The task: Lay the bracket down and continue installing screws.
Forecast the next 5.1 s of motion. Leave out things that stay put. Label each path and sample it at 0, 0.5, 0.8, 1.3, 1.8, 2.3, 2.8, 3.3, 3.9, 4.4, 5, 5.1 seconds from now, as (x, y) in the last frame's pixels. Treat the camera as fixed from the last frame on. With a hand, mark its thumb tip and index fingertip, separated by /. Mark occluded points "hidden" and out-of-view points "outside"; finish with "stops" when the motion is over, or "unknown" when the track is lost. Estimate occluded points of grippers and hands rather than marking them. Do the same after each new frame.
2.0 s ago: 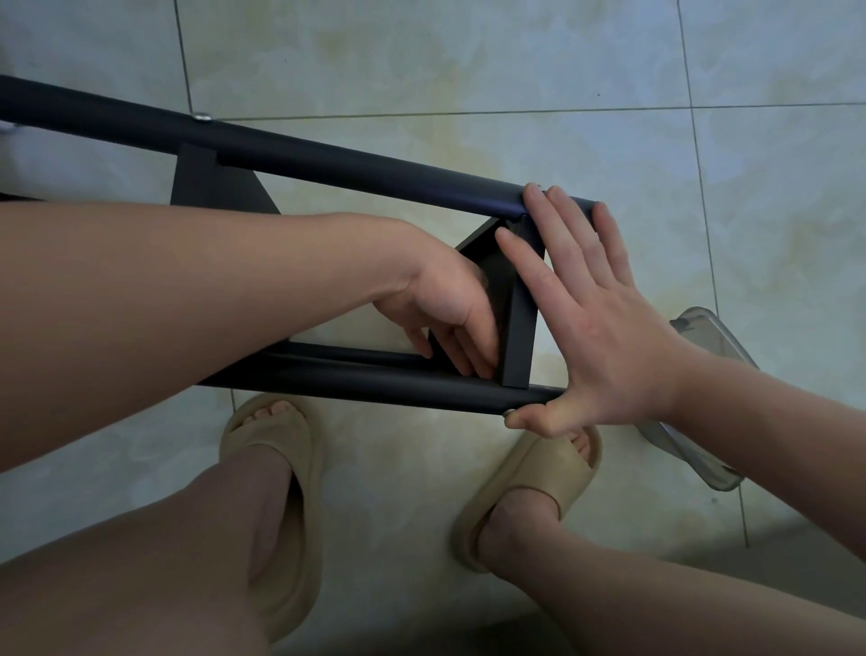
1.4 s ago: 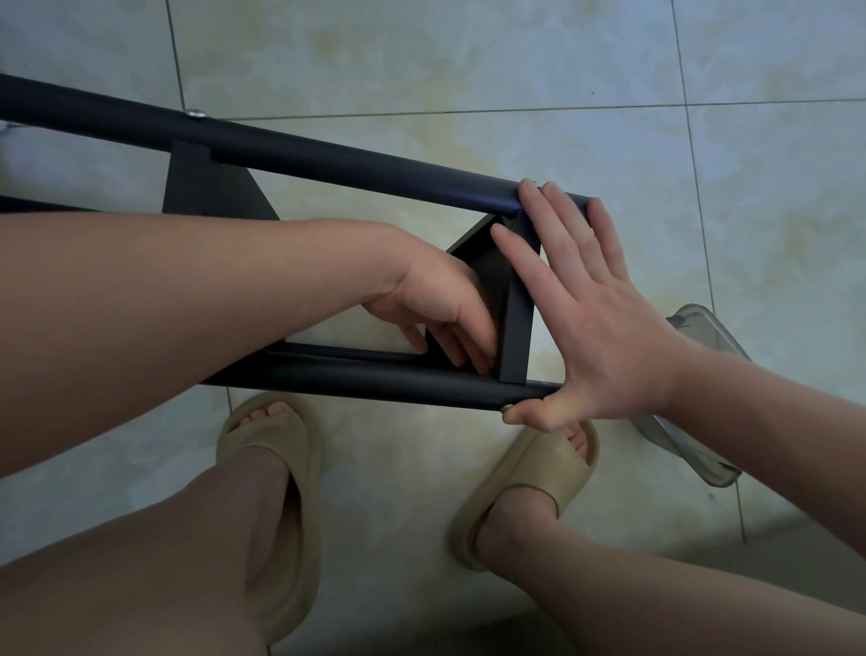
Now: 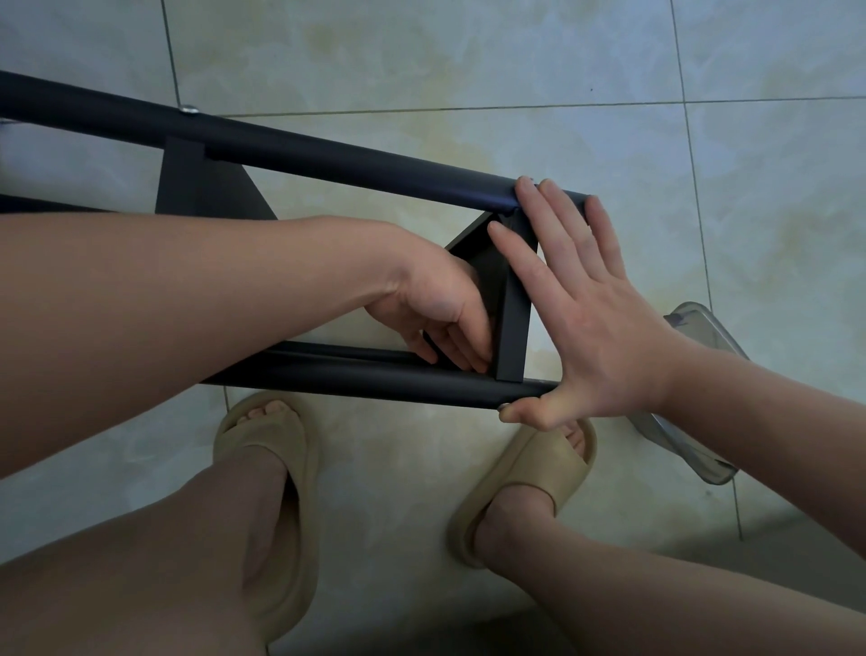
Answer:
black metal shelf rack: (211, 191) (211, 189) (212, 190) (212, 190) (211, 188) (214, 194) (204, 188) (154, 175) (214, 175) (290, 54) (315, 260) (315, 258)
left hand: (483, 362)/(497, 365) (486, 362)/(497, 370) (484, 365)/(496, 371) (481, 364)/(496, 367) (486, 362)/(494, 370) (482, 366)/(496, 368) (476, 350)/(417, 386) (331, 362)/(291, 334) (464, 200)/(455, 190) (449, 5)/outside (402, 77)/(397, 57) (412, 98)/(406, 44)
right hand: (487, 398)/(501, 221) (486, 398)/(501, 220) (483, 397)/(501, 221) (485, 397)/(501, 221) (486, 398)/(501, 220) (487, 399)/(501, 222) (490, 393)/(494, 213) (504, 376)/(541, 219) (573, 307)/(631, 160) (520, 99)/outside (465, 144)/(491, 81) (491, 162)/(514, 96)

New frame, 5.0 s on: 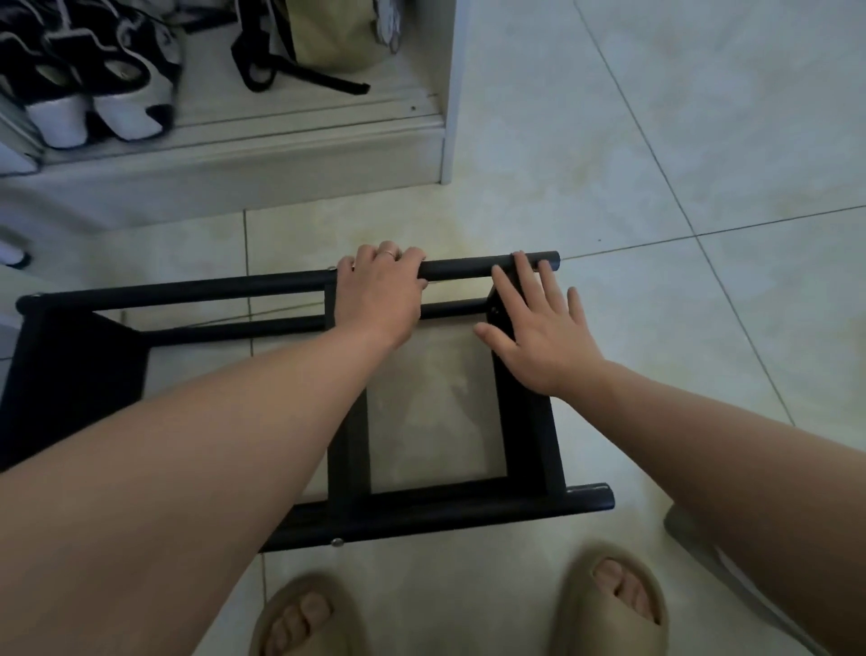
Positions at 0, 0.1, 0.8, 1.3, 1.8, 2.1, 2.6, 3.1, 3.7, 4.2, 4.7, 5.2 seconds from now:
black metal shelf rack: (349, 440) (349, 437) (355, 357) (355, 357) (355, 357) (355, 357) (355, 357) (355, 357) (355, 357) (355, 357) (357, 402) (358, 395)
silver screw: hidden hidden hidden hidden hidden hidden outside (813, 541) (682, 572) (584, 494) (579, 533) (574, 527)
left hand: (420, 273)/(416, 257) (430, 290)/(422, 250) outside (825, 633)/(847, 543) (759, 585)/(754, 568) (759, 589)/(752, 577) (787, 528)/(800, 479) outside/(742, 467) (589, 458)/(543, 433) (513, 413)/(512, 437) (532, 478)/(536, 501) (561, 467)/(541, 493)
right hand: (480, 322)/(498, 265) (505, 338)/(520, 276) outside outside/(844, 571) (793, 607)/(764, 576) (801, 609)/(778, 590) outside outside (730, 591)/(734, 601) (611, 492)/(610, 494) (593, 547)/(604, 562) (590, 549)/(599, 559)

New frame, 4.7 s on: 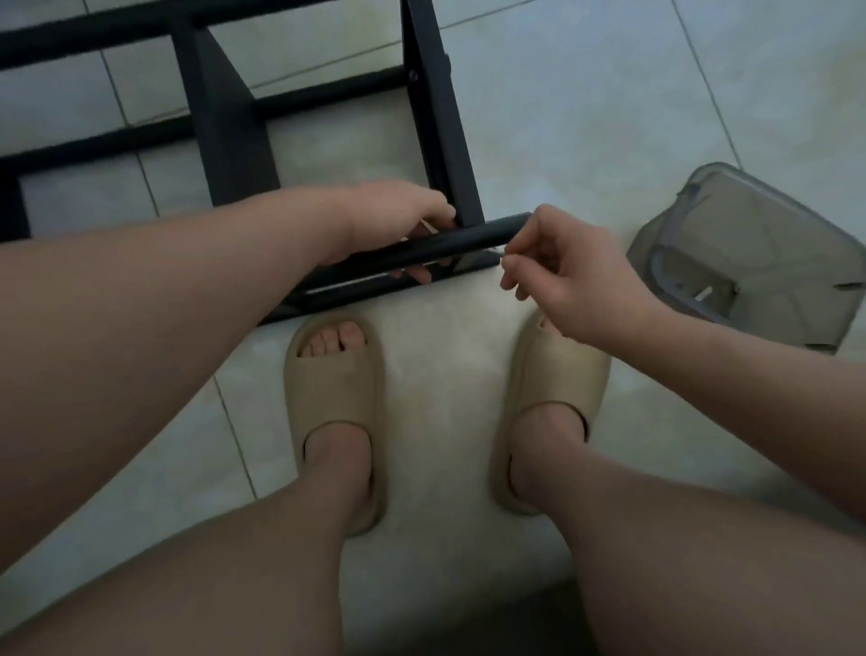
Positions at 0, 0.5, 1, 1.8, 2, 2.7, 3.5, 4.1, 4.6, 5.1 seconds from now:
black metal shelf rack: (233, 149) (239, 150) (237, 153) (239, 157) (239, 158) (256, 182) stops
silver screw: (495, 253) (494, 256) (496, 250) (466, 256) hidden hidden (484, 244) stops
small silver nut: hidden hidden hidden hidden hidden hidden hidden hidden (766, 147) (446, 163)
left hand: (447, 215)/(457, 245) (479, 202)/(463, 239) (481, 198)/(464, 237) (473, 199)/(453, 238) (474, 198)/(460, 234) (575, 179)/(559, 143) (684, 291)/(672, 290) (688, 290)/(672, 289) (660, 123)/(660, 159) (447, 99)/(487, 135)
right hand: (507, 260)/(514, 260) (507, 270)/(513, 270) (508, 262)/(511, 258) (481, 255)/(492, 252) (475, 245)/(502, 249) (666, 291)/(678, 225) (754, 296)/(737, 299) (727, 308)/(724, 296) (766, 158)/(772, 141) (507, 112)/(500, 101)

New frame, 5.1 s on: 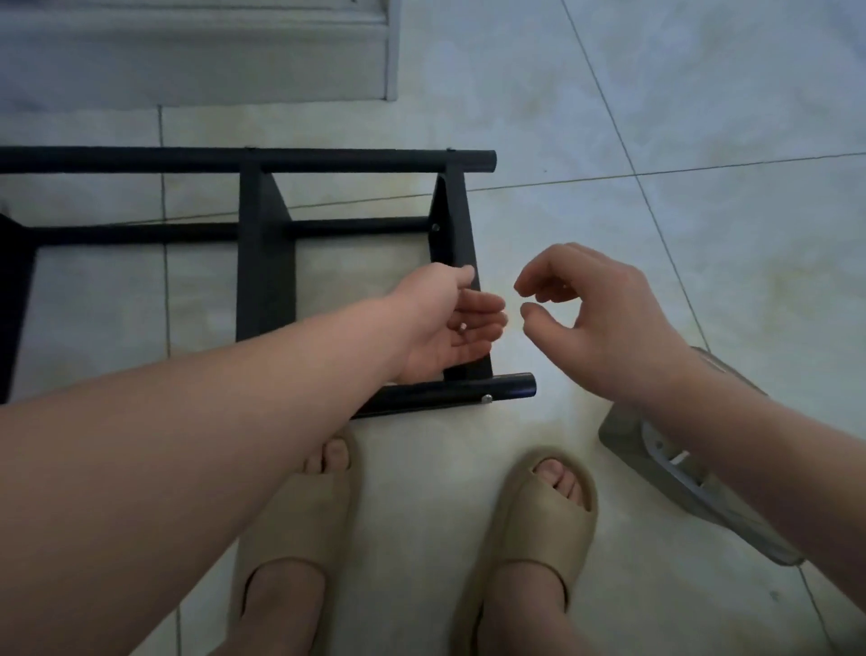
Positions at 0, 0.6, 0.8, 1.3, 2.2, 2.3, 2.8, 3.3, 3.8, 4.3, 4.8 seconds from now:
black metal shelf rack: (265, 264) (269, 284) (277, 308) (284, 310) (286, 300) stops
silver screw: (487, 399) (483, 407) (489, 453) (485, 477) (490, 468) stops
left hand: (471, 274)/(504, 312) (445, 338)/(457, 349) (464, 380)/(470, 393) (456, 405)/(473, 418) (451, 391)/(459, 389) (452, 391)/(461, 390) (465, 414)/(470, 409) (475, 434)/(481, 436) (476, 435)/(480, 435) (479, 434)/(486, 435) (481, 434)/(489, 437)
right hand: (526, 306)/(521, 295) (478, 417)/(518, 410) (485, 460)/(518, 452) (481, 489)/(501, 356) (471, 472)/(467, 331) (472, 472)/(466, 332) (471, 471)/(465, 334) stops

